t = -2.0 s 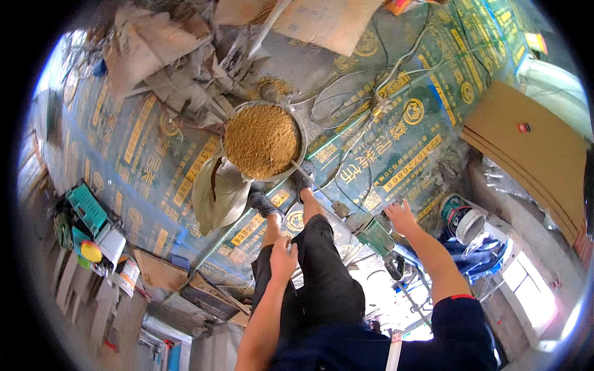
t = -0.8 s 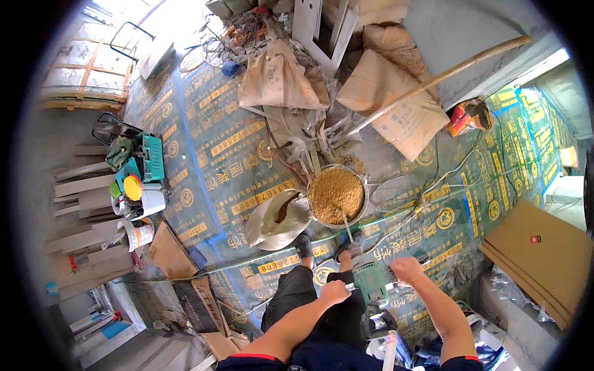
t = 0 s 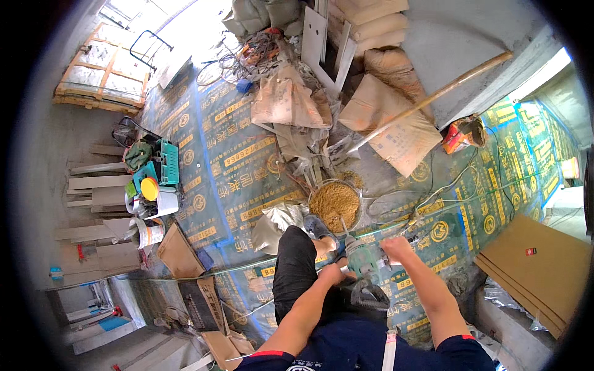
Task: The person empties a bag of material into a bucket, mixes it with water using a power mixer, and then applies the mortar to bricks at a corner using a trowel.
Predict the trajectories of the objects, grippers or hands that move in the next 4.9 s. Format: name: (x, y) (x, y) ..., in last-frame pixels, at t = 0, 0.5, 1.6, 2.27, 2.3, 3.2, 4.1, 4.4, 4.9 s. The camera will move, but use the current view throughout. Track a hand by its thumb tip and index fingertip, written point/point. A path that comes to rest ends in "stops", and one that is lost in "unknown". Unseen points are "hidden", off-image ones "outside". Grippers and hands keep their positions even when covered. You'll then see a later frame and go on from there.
right hand: (391, 253)/(389, 250) (386, 255)/(384, 251) (387, 246)/(383, 242) (388, 239)/(382, 234) (387, 239)/(382, 234) (390, 234)/(387, 232) (397, 252)/(393, 248) (395, 255)/(390, 249) (393, 250)/(390, 247)

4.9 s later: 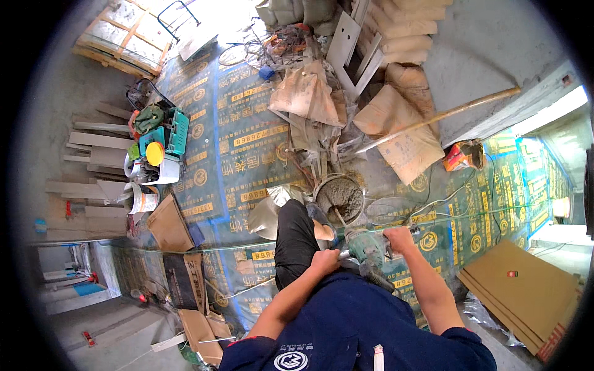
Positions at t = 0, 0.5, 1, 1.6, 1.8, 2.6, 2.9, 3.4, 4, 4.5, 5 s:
green electric power mixer: (363, 246) (365, 242) (363, 242) (362, 241) (363, 239) (356, 241) (357, 248) (352, 245) stops
left hand: (339, 262)/(338, 256) (344, 260)/(339, 256) (345, 258)/(340, 255) (343, 259)/(338, 255) (343, 258)/(340, 253) (336, 256)/(330, 252) (332, 256)/(326, 254) (328, 246)/(324, 245) (330, 257)/(322, 253) stops
right hand: (392, 242)/(389, 238) (393, 237)/(389, 233) (392, 236)/(389, 232) (391, 235)/(387, 231) (392, 232)/(388, 230) (383, 238)/(381, 235) (381, 245)/(381, 243) (375, 245)/(376, 246) (379, 249)/(379, 246) (378, 245)/(376, 242) (381, 241)/(379, 240)

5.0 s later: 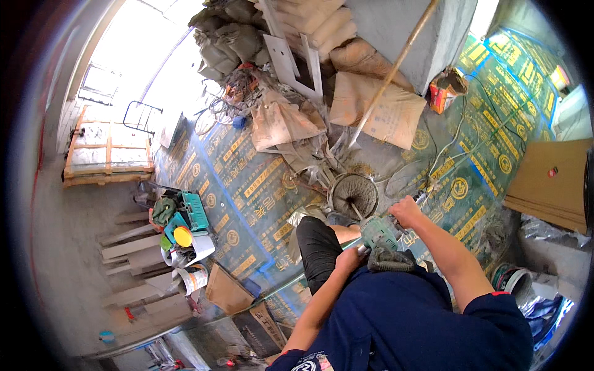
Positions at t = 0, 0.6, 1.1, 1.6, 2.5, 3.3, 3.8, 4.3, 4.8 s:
green electric power mixer: (377, 234) (382, 224) (377, 239) (363, 243) (374, 275) (391, 304) (405, 309) (426, 312) (456, 347)
left hand: (365, 254)/(357, 255) (376, 245)/(369, 246) (365, 259)/(359, 258) (345, 253)/(341, 246) (358, 276)/(352, 265) (387, 308)/(379, 300) (402, 314)/(394, 308) (426, 314)/(419, 308) (464, 349)/(463, 344)
right hand: (401, 217)/(398, 216) (403, 200)/(400, 200) (399, 224)/(399, 223) (391, 244)/(388, 240) (389, 293)/(392, 284) (391, 312)/(394, 305) (408, 313)/(408, 307) (422, 319)/(423, 313) (448, 349)/(449, 344)

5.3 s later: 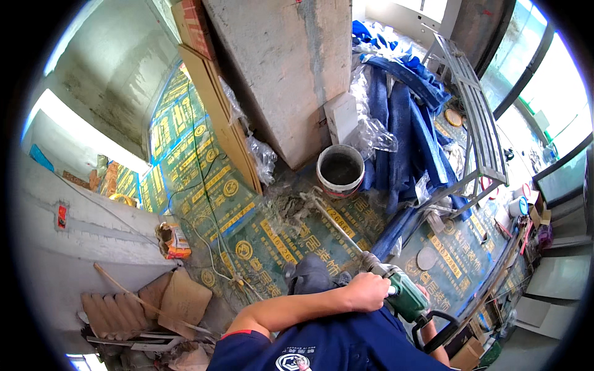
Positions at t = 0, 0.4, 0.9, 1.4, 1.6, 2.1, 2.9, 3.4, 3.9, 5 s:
green electric power mixer: (401, 291) (391, 241) (349, 199) (348, 199) (349, 194) (377, 192) (362, 190) (340, 184) (352, 189) (373, 191)
left hand: (384, 296)/(380, 292) (363, 213)/(362, 211) (326, 181)/(322, 182) (326, 172)/(319, 177) (330, 162)/(321, 163) (358, 145)/(353, 147) (339, 157)/(334, 157) (318, 153)/(315, 153) (329, 159)/(327, 159) (347, 137)/(347, 137)
right hand: (405, 296)/(408, 289) (404, 236)/(405, 229) (369, 166)/(366, 166) (363, 167)/(364, 165) (370, 167)/(370, 167) (400, 163)/(397, 161) (387, 156)/(385, 152) (363, 153)/(364, 148) (375, 160)/(372, 157) (393, 168)/(393, 162)

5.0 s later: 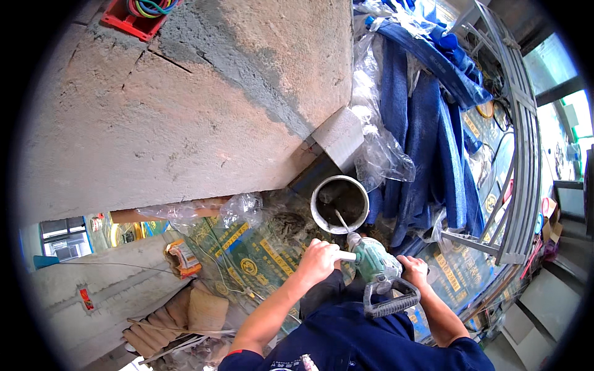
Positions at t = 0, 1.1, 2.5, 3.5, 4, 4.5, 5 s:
green electric power mixer: (373, 260) (340, 225) (296, 177) stops
left hand: (337, 255)/(338, 252) (323, 251)/(319, 244) (323, 328)/(326, 325) (268, 361)/(270, 359) (307, 365)/(305, 362) (308, 370)/(311, 367) outside
right hand: (397, 268)/(399, 261) (369, 212)/(368, 202) (353, 219)/(356, 205) (257, 306)/(259, 303) (222, 317)/(221, 317) (242, 342)/(243, 339) (259, 357)/(258, 354)

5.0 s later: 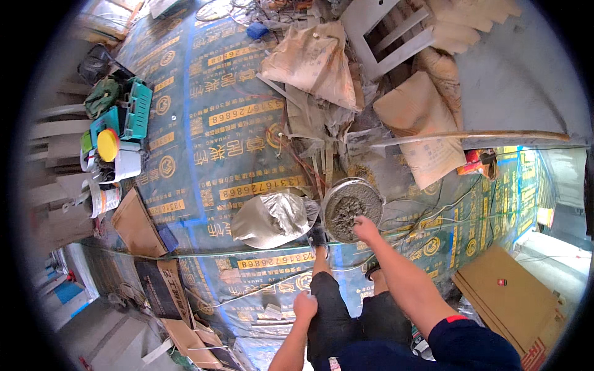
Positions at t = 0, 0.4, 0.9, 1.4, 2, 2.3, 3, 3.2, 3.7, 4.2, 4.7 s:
white mortar bucket with wire handle: (353, 211) (353, 211) (353, 210) (353, 211) (376, 250) (448, 301) (504, 314) (507, 305) hidden hidden hidden
left hand: (313, 297)/(307, 293) (328, 291)/(309, 284) (323, 283)/(305, 274) (325, 275)/(312, 270) (333, 271)/(326, 270) (349, 272)/(337, 272) (502, 104)/(500, 90) (573, 116)/(574, 105) (578, 177)/(577, 175) (553, 137)/(551, 136) (544, 98)/(541, 98)
right hand: (355, 227)/(356, 221) (336, 193)/(337, 183) (353, 224)/(354, 225) (358, 242)/(358, 239) (376, 273)/(377, 271) (462, 331)/(464, 313) (520, 313)/(519, 306) (526, 280)/(524, 275) (527, 234)/(523, 233) (532, 223)/(528, 223) (539, 211)/(535, 213)

